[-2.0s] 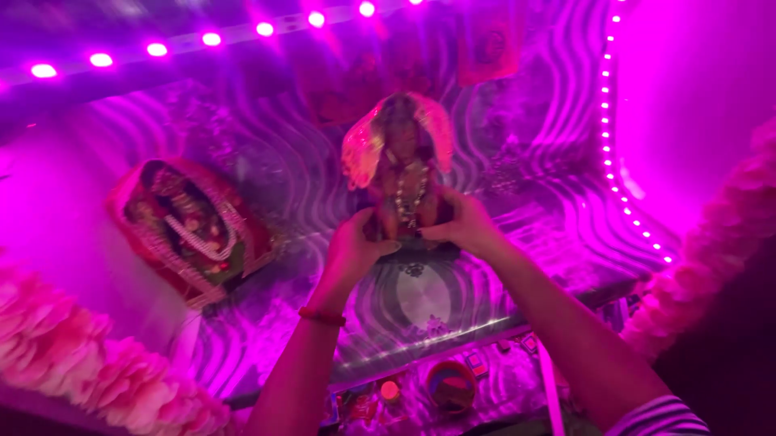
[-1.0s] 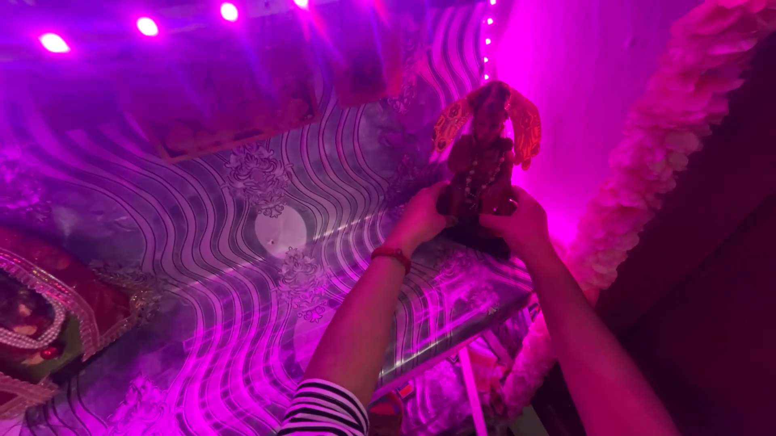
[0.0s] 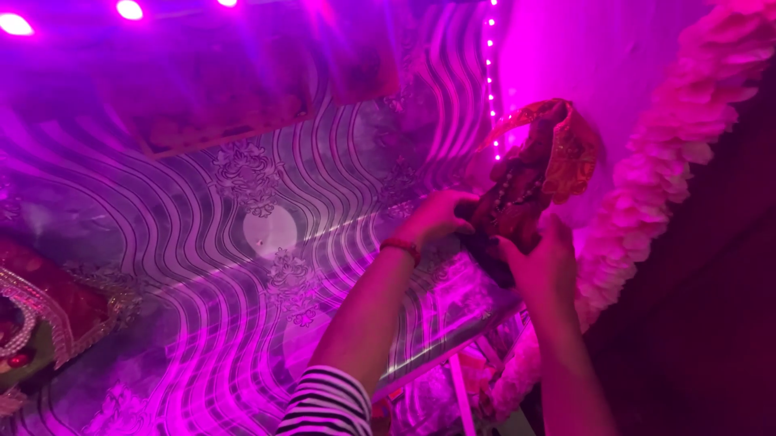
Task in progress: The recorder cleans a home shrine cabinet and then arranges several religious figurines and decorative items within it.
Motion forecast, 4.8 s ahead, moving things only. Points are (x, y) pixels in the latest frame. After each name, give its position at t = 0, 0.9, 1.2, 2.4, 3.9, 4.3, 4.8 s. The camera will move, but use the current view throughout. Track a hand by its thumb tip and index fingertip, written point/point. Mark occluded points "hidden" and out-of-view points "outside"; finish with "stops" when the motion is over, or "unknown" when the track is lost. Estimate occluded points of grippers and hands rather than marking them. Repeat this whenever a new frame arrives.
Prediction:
orange sequined veil: (560, 136) (564, 105) (565, 113) (551, 122) (560, 131) (560, 119) (561, 123)
left hand: (470, 232)/(483, 201) (524, 81)/(528, 75) (519, 97)/(524, 87) (488, 124)/(494, 122) (521, 129)/(523, 104) (519, 140)/(527, 116) (523, 134)/(519, 129)
right hand: (499, 240)/(542, 217) (603, 134)/(615, 118) (595, 156)/(603, 144) (522, 223)/(561, 190) (551, 176)/(570, 171) (581, 177)/(574, 165) (568, 178)/(567, 163)

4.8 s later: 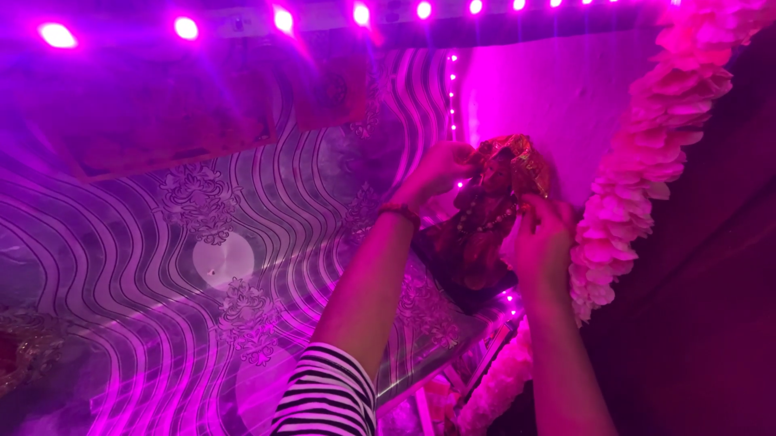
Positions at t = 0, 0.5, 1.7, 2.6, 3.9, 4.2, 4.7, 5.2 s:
orange sequined veil: (519, 159) (523, 161) (526, 166) (516, 147) (513, 164) (512, 169) (511, 173) (512, 165)
left hand: (484, 167)/(479, 162) (472, 173)/(477, 161) (454, 182)/(461, 174) (490, 145)/(492, 121) (472, 170)/(473, 147) (473, 174)/(478, 156) (469, 165)/(479, 151) (474, 166)/(481, 169)
right hand: (527, 213)/(526, 198) (522, 219)/(523, 194) (519, 230)/(525, 221) (540, 190)/(555, 142) (504, 224)/(516, 196) (500, 230)/(519, 207) (495, 232)/(511, 211) (503, 219)/(513, 206)

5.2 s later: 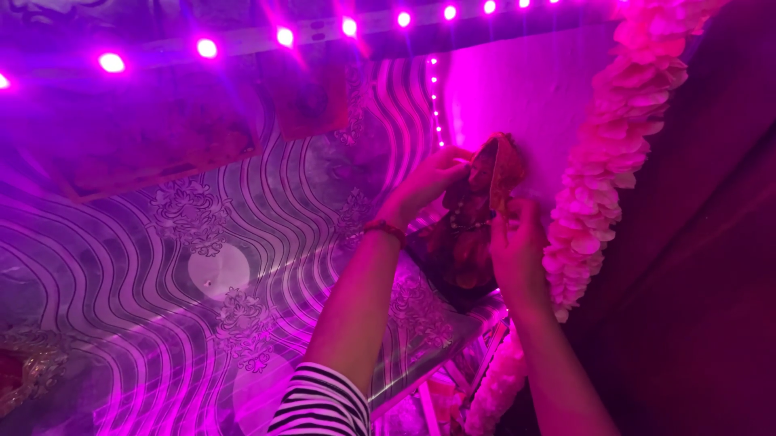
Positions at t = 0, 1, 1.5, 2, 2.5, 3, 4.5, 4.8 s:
orange sequined veil: (504, 163) (508, 155) (516, 146) (508, 147) (508, 147) (500, 162) stops
left hand: (467, 166)/(474, 169) (466, 165)/(477, 173) (452, 157)/(465, 162) (454, 153)/(448, 137) (462, 166)/(468, 154) (465, 165)/(473, 141) (458, 163)/(459, 155) (458, 165)/(467, 162)
right hand: (497, 217)/(507, 204) (500, 206)/(507, 190) (526, 223)/(529, 210) (468, 266)/(485, 217) (490, 229)/(524, 188) (497, 203)/(520, 176) (496, 229)/(501, 200) (500, 212)/(504, 197)

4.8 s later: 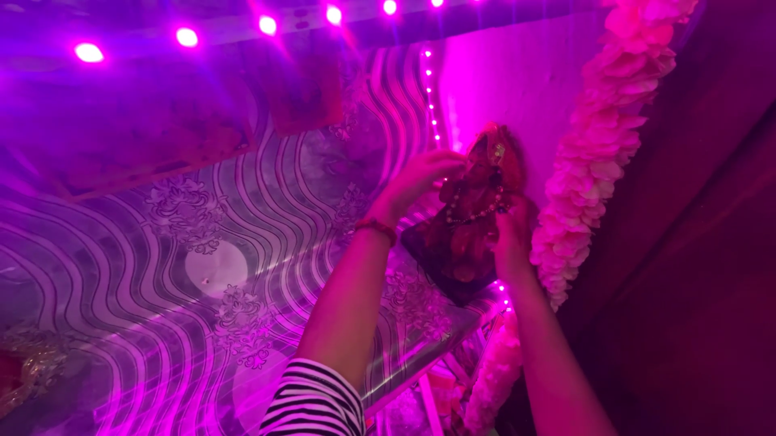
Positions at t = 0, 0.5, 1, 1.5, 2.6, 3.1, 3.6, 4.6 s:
orange sequined veil: (502, 154) (508, 159) (526, 167) (518, 171) (518, 171) hidden hidden hidden
left hand: (455, 163)/(465, 159) (473, 200)/(474, 170) (486, 196)/(490, 170) (486, 202)/(481, 159) (447, 162)/(451, 152) (442, 382)/(435, 355) outside unknown
right hand: (499, 210)/(503, 195) (489, 223)/(512, 204) (508, 235)/(526, 228) (516, 223)/(550, 202) (492, 298)/(504, 268) unknown

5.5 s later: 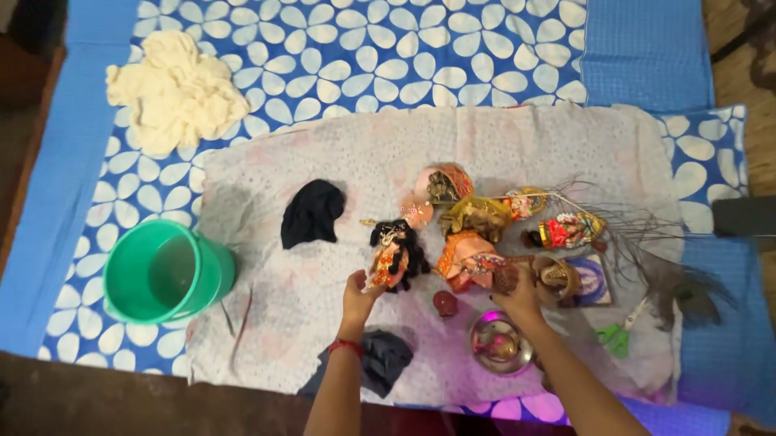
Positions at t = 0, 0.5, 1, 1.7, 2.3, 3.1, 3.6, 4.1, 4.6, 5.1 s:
black-haired figurine with pink headpiece: (393, 257) (395, 247) (389, 240) (433, 275) outside hidden hidden hidden hidden hidden
peach-dressed figurine with round beaded crown: (472, 262) (466, 258) (454, 263) (535, 362) outside hidden hidden hidden hidden hidden
left hand: (384, 285)/(364, 271) (402, 267)/(387, 250) (390, 263)/(380, 252) (435, 300)/(426, 269) outside unknown
right hand: (492, 295)/(511, 263) (465, 273)/(471, 261) (459, 286)/(472, 264) (525, 382)/(541, 368) outside unknown

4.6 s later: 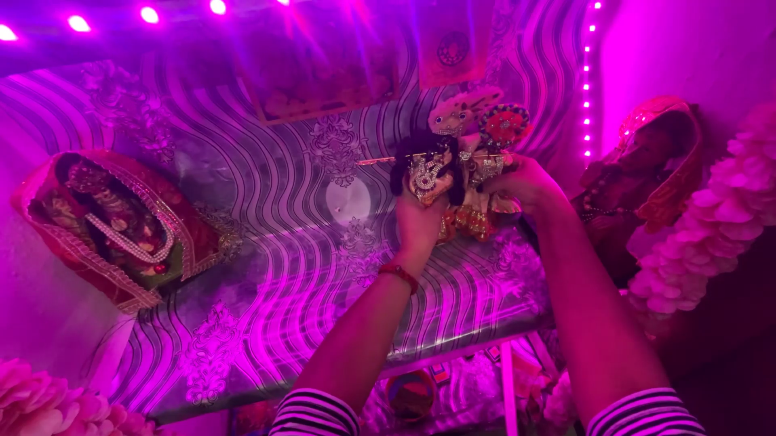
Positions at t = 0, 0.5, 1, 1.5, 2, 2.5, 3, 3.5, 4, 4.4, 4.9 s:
black-haired figurine with pink headpiece: (428, 174) (428, 189) (417, 189) (417, 189) (417, 189) (417, 189) (417, 189) (417, 189) (427, 191) (427, 190) (449, 176)
peach-dressed figurine with round beaded crown: (485, 172) (506, 198) (489, 282) (369, 245) (368, 242) (359, 247) (355, 248) (362, 248) (367, 250) (370, 245) (397, 208)
left hand: (445, 193)/(424, 168) (451, 263)/(421, 217) (484, 327)/(461, 239) (380, 262)/(360, 233) (371, 278)/(356, 248) (306, 236)/(310, 225) (318, 231)/(322, 213) (341, 243)/(319, 206) (378, 283)/(346, 239) (380, 270)/(367, 258) (404, 235)/(387, 220)
right hand: (486, 189)/(481, 165) (503, 216)/(503, 182) (492, 306)/(483, 268) (368, 263)/(360, 226) (455, 222)/(472, 199) (384, 250)/(391, 226) (371, 248)/(387, 216) (404, 245)/(423, 207) (430, 217)/(443, 183) (425, 216)/(435, 175) (452, 199)/(454, 173)

